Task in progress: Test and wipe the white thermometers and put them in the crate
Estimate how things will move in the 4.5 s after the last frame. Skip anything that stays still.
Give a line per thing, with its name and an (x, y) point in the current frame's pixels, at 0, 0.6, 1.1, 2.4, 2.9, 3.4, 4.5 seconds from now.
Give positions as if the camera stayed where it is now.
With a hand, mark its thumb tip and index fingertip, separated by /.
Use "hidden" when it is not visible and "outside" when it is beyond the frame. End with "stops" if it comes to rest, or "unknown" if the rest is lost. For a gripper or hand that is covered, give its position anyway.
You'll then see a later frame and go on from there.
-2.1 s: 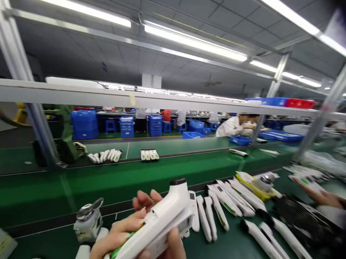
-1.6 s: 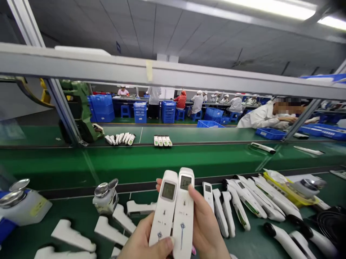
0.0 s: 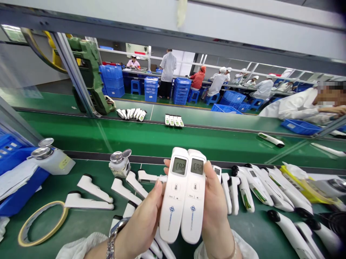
pair of white thermometers: (184, 194) (184, 195) (184, 190) (186, 190) (180, 196) (174, 202) (177, 183)
left hand: (162, 176)/(186, 176) (169, 180)/(187, 182) (165, 181)/(169, 171) (188, 207)/(175, 179) (180, 218)/(169, 170) (161, 183)/(167, 171) (166, 178)/(167, 157)
right hand: (203, 159)/(174, 157) (204, 159)/(175, 159) (211, 162)/(190, 153) (201, 183)/(188, 161) (192, 175)/(183, 158) (188, 172)/(183, 158) (190, 169)/(191, 151)

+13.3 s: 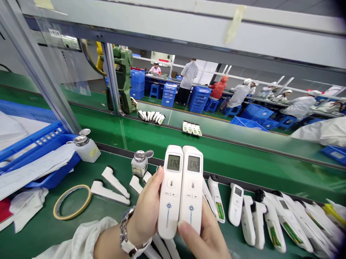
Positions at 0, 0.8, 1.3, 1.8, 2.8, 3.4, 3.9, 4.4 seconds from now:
pair of white thermometers: (181, 191) (180, 190) (183, 193) (182, 191) (209, 179) (206, 182) (195, 187) (186, 187)
right hand: (179, 218)/(178, 188) (186, 208)/(181, 180) (203, 197)/(187, 184) (185, 209)/(182, 181) (201, 196)/(204, 178) (195, 199)/(201, 181) (186, 210)/(192, 184) (186, 208)/(187, 182)

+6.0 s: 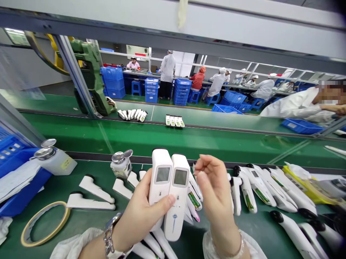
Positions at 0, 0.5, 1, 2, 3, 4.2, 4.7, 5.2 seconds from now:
pair of white thermometers: (169, 191) (167, 190) (155, 179) (161, 180) (72, 156) (55, 164) (79, 166) (93, 171)
white wiping cloth: hidden hidden hidden hidden (170, 185) hidden (105, 191) (156, 218)
left hand: (176, 189)/(170, 172) (173, 187)/(166, 170) (140, 170)/(146, 155) (145, 173)/(151, 160) (50, 150)/(84, 136) (44, 148)/(68, 139) (72, 151)/(94, 148) (85, 150)/(110, 146)
right hand: (198, 170)/(199, 157) (194, 170)/(189, 156) (160, 190)/(161, 162) (170, 194)/(175, 165) (176, 191)/(168, 184) (120, 150)/(113, 150) (77, 200)/(51, 203) unknown

